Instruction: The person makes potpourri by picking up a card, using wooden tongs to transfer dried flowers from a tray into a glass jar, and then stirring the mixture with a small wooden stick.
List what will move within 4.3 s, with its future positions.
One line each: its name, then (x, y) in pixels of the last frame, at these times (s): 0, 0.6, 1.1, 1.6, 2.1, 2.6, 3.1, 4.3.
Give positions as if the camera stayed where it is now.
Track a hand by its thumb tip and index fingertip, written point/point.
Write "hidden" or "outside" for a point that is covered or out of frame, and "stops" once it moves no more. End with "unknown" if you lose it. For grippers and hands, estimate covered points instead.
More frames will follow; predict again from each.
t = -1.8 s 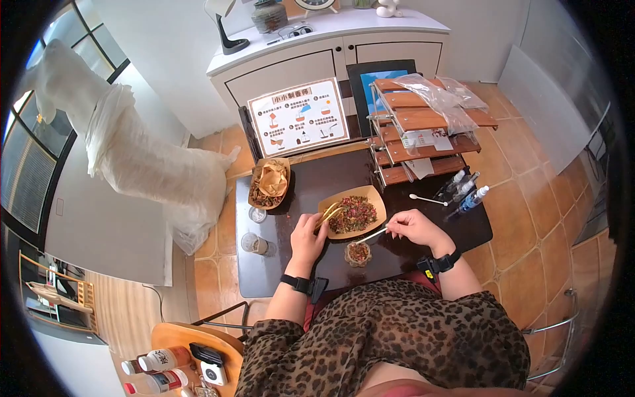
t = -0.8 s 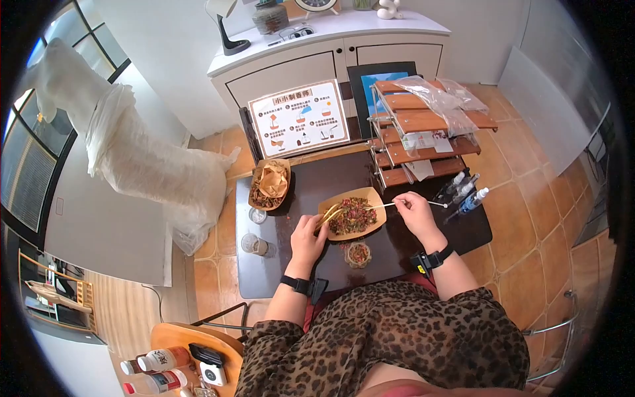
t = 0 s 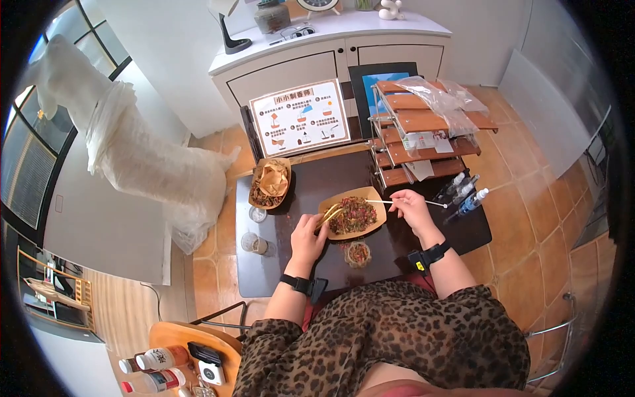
wooden tongs: (329, 215) (330, 215) (330, 215) (329, 215) (328, 214) (329, 218) (332, 217) (345, 245)
small pale spoon-tipped stick: (381, 201) (380, 225) (374, 244) (379, 212) (379, 204) stops
right hand: (393, 200)/(390, 198) (395, 218)/(392, 218) (388, 234)/(386, 235) (398, 206)/(396, 205) (391, 205)/(390, 199) (400, 203)/(395, 202) stops

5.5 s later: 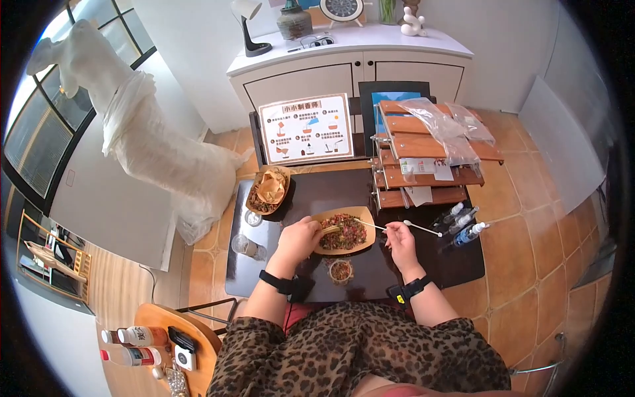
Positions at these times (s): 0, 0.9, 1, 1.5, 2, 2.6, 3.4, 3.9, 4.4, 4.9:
wooden tongs: (327, 231) (327, 255) (330, 265) (336, 270) (340, 265) (324, 230) (331, 224) (322, 228) (334, 267) (318, 233)
left hand: (323, 234)/(317, 231) (314, 262)/(311, 257) (318, 269)/(314, 266) (330, 272)/(326, 266) (331, 268)/(327, 262) (318, 237)/(311, 233) (325, 229)/(320, 225) (313, 236)/(308, 234) (323, 270)/(321, 266) (311, 241)/(306, 236)

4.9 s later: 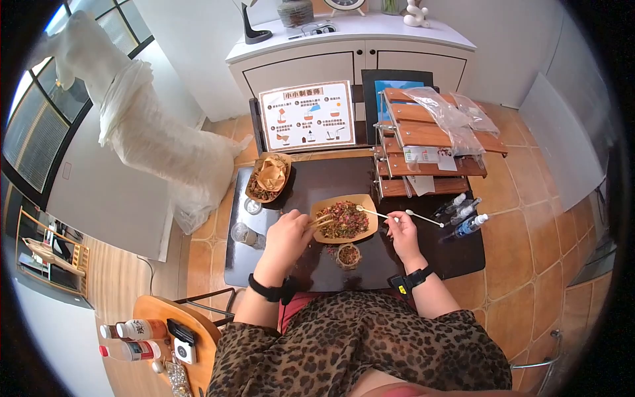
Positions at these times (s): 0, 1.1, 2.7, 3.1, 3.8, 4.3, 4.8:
wooden tongs: (320, 221) (315, 213) (325, 214) (324, 211) (335, 247) (329, 241) (315, 210)
left hand: (313, 229)/(308, 224) (306, 222)/(303, 218) (320, 222)/(313, 220) (318, 216)/(313, 216) (324, 251)/(319, 247) (319, 247)/(315, 242) (312, 218)/(308, 213)

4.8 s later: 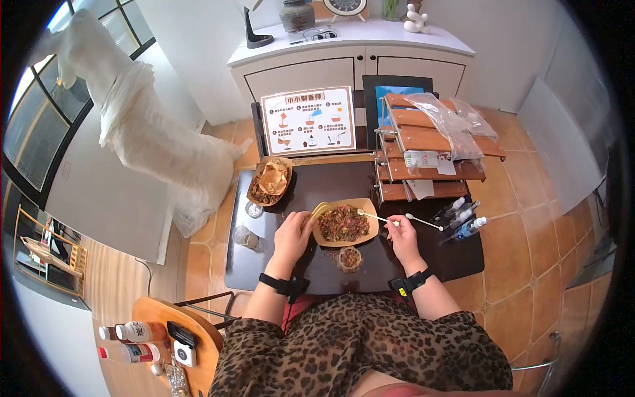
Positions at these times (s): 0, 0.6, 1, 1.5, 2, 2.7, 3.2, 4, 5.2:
small pale spoon-tipped stick: (377, 217) (377, 218) (376, 215) (372, 207) (369, 212) (374, 212) (372, 235) (367, 241) (374, 211)
left hand: (313, 222)/(310, 216) (318, 225)/(312, 219) (318, 227)/(313, 220) (317, 227)/(313, 220) (318, 227)/(313, 220) (318, 226)/(314, 220) (318, 226)/(313, 218) (324, 232)/(315, 218) (328, 241)/(314, 210)
right hand: (388, 223)/(388, 220) (385, 223)/(387, 219) (386, 217)/(385, 214) (383, 203)/(378, 203) (380, 210)/(383, 216) (389, 209)/(386, 221) (390, 225)/(390, 239) (390, 229)/(382, 233) (385, 206)/(381, 207)

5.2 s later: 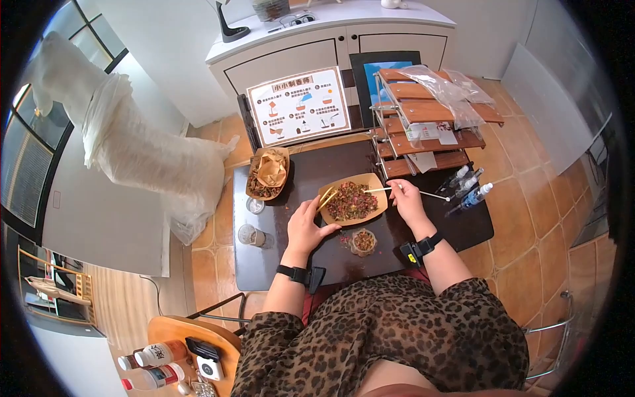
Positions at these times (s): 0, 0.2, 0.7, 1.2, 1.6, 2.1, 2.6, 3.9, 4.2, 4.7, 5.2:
small pale spoon-tipped stick: (380, 190) (380, 188) (376, 191) (384, 191) (387, 206) (382, 227) (393, 208) (380, 194) (377, 194) (377, 190) (377, 188)
right hand: (391, 184)/(386, 185) (395, 181)/(389, 181) (391, 186)/(386, 184) (399, 188)/(396, 185) (405, 197)/(401, 198) (397, 219)/(394, 219) (409, 197)/(404, 199) (394, 190)/(390, 192) (389, 195)/(388, 194) (392, 186)/(387, 186) (389, 179)/(382, 182)

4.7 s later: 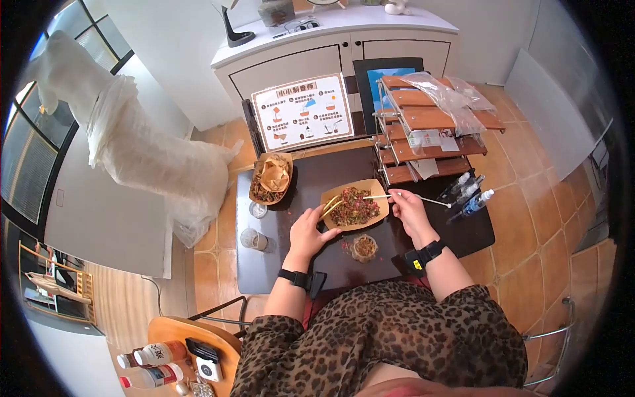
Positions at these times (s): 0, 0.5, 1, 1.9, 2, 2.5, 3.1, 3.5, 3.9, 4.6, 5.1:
small pale spoon-tipped stick: (379, 197) (379, 194) (387, 193) (372, 234) (370, 232) (370, 231) (376, 231) (384, 209) (384, 195) (379, 197) (386, 197)
right hand: (393, 193)/(388, 192) (391, 186)/(384, 189) (405, 185)/(396, 189) (382, 229)/(379, 229) (381, 230)/(378, 229) (380, 229)/(377, 226) (389, 225)/(386, 225) (401, 200)/(394, 206) (397, 188)/(392, 192) (389, 191)/(386, 188) (400, 193)/(395, 191)

